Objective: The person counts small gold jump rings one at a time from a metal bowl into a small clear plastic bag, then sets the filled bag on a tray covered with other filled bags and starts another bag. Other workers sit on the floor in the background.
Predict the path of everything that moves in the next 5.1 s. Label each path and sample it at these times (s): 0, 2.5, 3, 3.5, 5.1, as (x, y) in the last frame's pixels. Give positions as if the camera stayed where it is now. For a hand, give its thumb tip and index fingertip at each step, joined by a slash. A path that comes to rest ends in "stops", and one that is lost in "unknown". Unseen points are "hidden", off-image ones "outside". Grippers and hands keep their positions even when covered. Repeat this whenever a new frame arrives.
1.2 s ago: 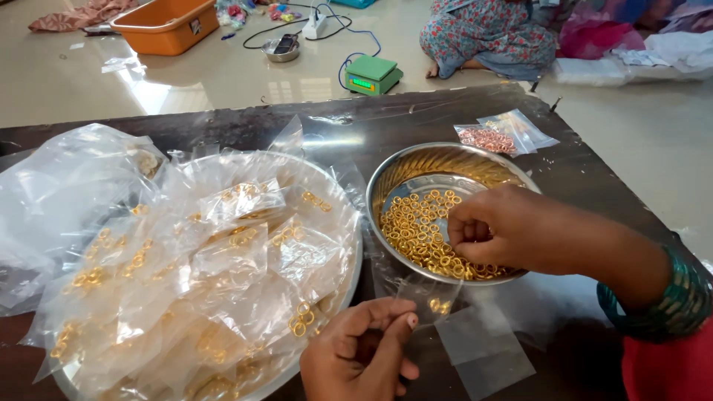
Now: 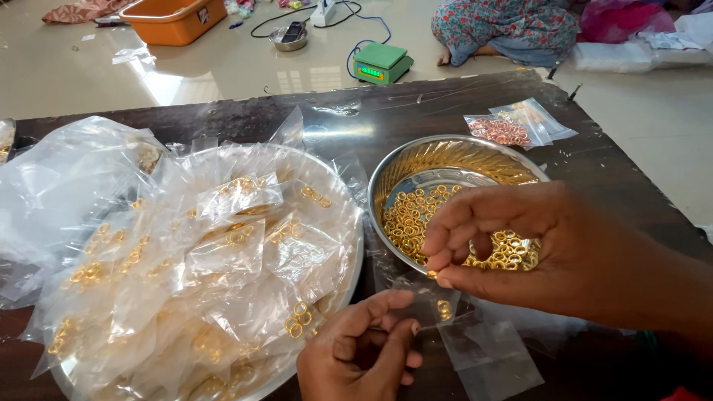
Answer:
small clear plastic bag: (435, 304) (239, 189) stops
small clear plastic bag: hidden (455, 356) (455, 354) (455, 353) (438, 327)
left hand: (413, 324)/(401, 292) (462, 371)/(445, 337) unknown
right hand: (453, 283)/(436, 254) (491, 385)/(482, 368) (453, 224)/(449, 208) (443, 222)/(438, 220) (459, 212)/(446, 215)

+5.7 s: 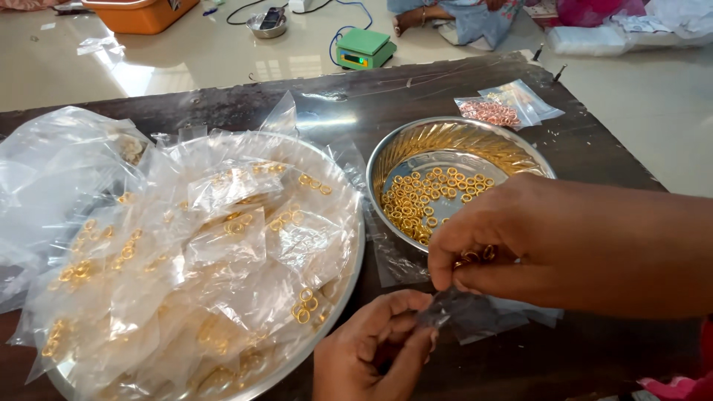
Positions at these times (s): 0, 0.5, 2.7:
small clear plastic bag: (451, 312) (450, 317) (185, 202)
pinch of gold jump rings: (477, 255) (449, 289) hidden
left hand: (426, 331)/(423, 297) (432, 342)/(426, 296) (452, 373)/(449, 348)
right hand: (464, 293)/(465, 299) (444, 291)/(452, 299) (435, 192)/(406, 162)

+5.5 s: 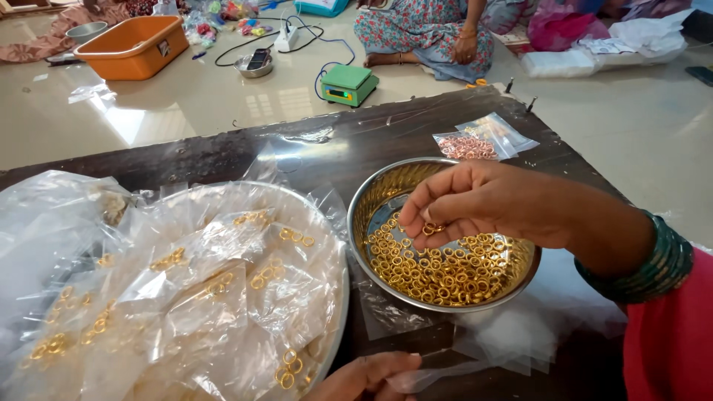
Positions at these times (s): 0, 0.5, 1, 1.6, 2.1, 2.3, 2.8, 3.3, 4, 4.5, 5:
pinch of gold jump rings: (432, 228) (446, 214) (460, 200) (477, 325) (454, 315) (458, 310) (458, 320) (453, 328) (437, 344) (433, 384) (429, 376)
right hand: (427, 213)/(407, 225) (428, 255)/(423, 250) (440, 179)/(434, 193) (478, 368)/(463, 370) (456, 352)/(451, 357) (459, 349)/(453, 355) (445, 358)/(436, 351) (449, 366)/(446, 355) (438, 385)/(449, 373) (435, 364)/(453, 360) (422, 373)/(441, 367)

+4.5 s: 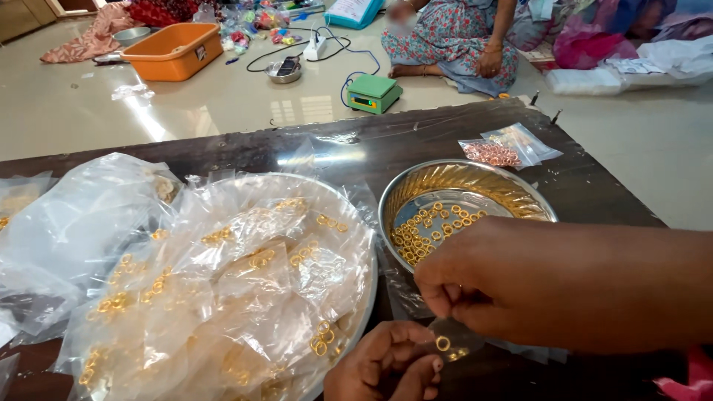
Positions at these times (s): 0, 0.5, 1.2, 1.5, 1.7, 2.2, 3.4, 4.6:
small clear plastic bag: (453, 342) (448, 338) (447, 276) (304, 262) (214, 253) (226, 232) stops
small clear plastic bag: hidden hidden hidden hidden hidden hidden (489, 388) (469, 353)
pinch of gold jump rings: (451, 350) (447, 342) (442, 290) (301, 262) (209, 244) (223, 231) stops
left hand: (431, 360)/(427, 336) (428, 358)/(421, 332) (450, 371)/(427, 333) (462, 383)/(446, 351) (466, 390)/(449, 355) (455, 387)/(434, 349) (466, 387)/(470, 368) (453, 365)/(451, 350)
right hand: (457, 320)/(473, 318) (445, 327)/(462, 323) (471, 275)/(470, 263) (284, 183)/(278, 167) (251, 250)/(226, 240) (595, 265)/(576, 236) (536, 390)/(531, 372) (498, 374)/(496, 355)

